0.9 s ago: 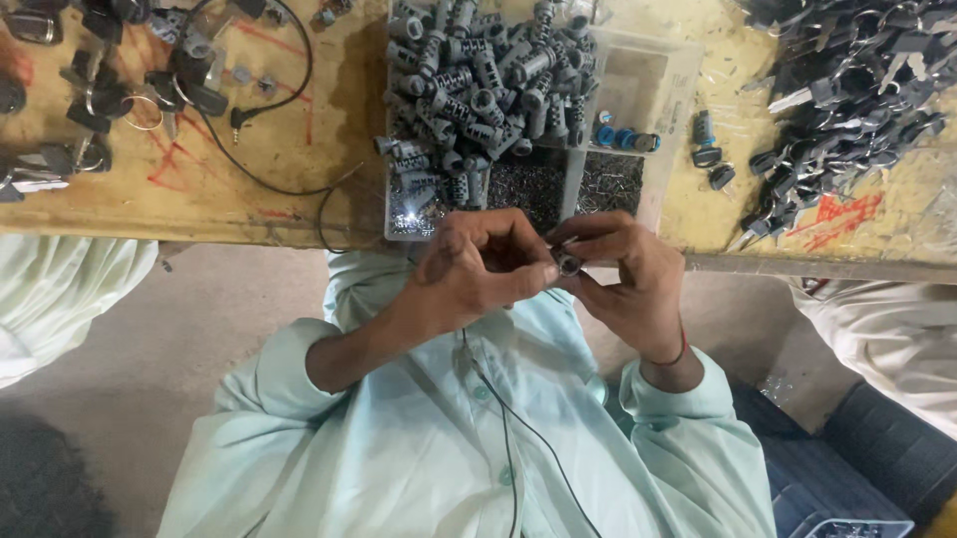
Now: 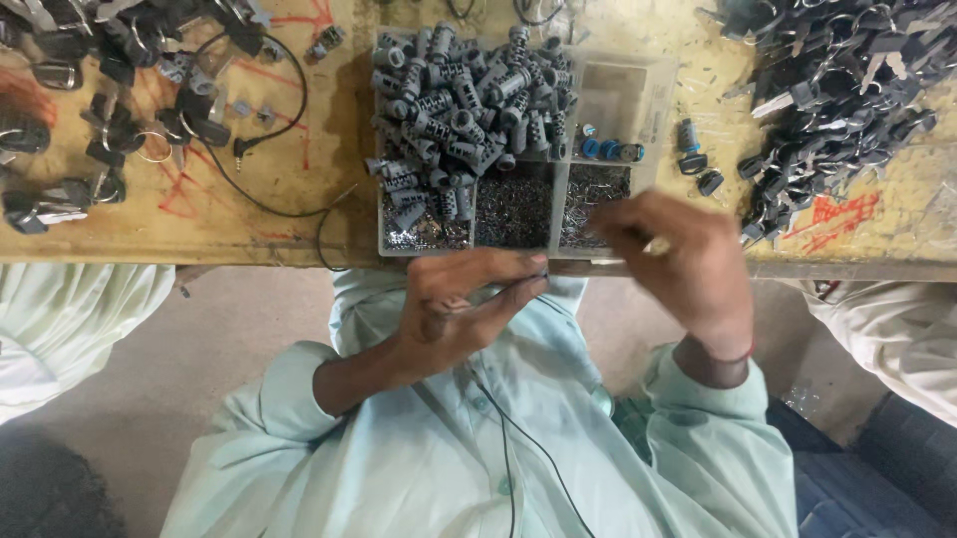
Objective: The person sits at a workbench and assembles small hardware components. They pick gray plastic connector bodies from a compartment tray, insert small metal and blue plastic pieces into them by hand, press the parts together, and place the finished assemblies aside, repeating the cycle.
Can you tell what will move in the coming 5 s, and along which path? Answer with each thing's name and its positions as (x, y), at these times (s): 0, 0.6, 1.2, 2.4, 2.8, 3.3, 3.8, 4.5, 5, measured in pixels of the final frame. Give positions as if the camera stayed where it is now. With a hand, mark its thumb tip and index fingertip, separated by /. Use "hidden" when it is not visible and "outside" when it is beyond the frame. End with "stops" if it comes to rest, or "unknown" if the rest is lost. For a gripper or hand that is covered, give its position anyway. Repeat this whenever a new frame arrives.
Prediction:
black-headed keys on a ring with a blue-banded lock cylinder: (694, 160) (694, 160) (694, 160) (679, 218) (619, 240) (594, 273) hidden hidden hidden
small lock cylinder with blue cap: (600, 148) (611, 143) (546, 238) (564, 268) (546, 263) (571, 299) hidden hidden hidden
left hand: (539, 283)/(538, 264) (534, 273)/(541, 257) (523, 270)/(525, 259) (549, 276)/(564, 246) (523, 275)/(544, 240) (510, 309)/(503, 301) (410, 257)/(420, 238) (425, 256)/(414, 246) (431, 255)/(440, 228)
right hand: (588, 237)/(586, 215) (622, 147)/(617, 114) (562, 239)/(562, 236) (653, 229)/(695, 218) (574, 260)/(613, 244) (572, 321)/(553, 257) (543, 227)/(541, 215) (548, 218)/(548, 205) outside

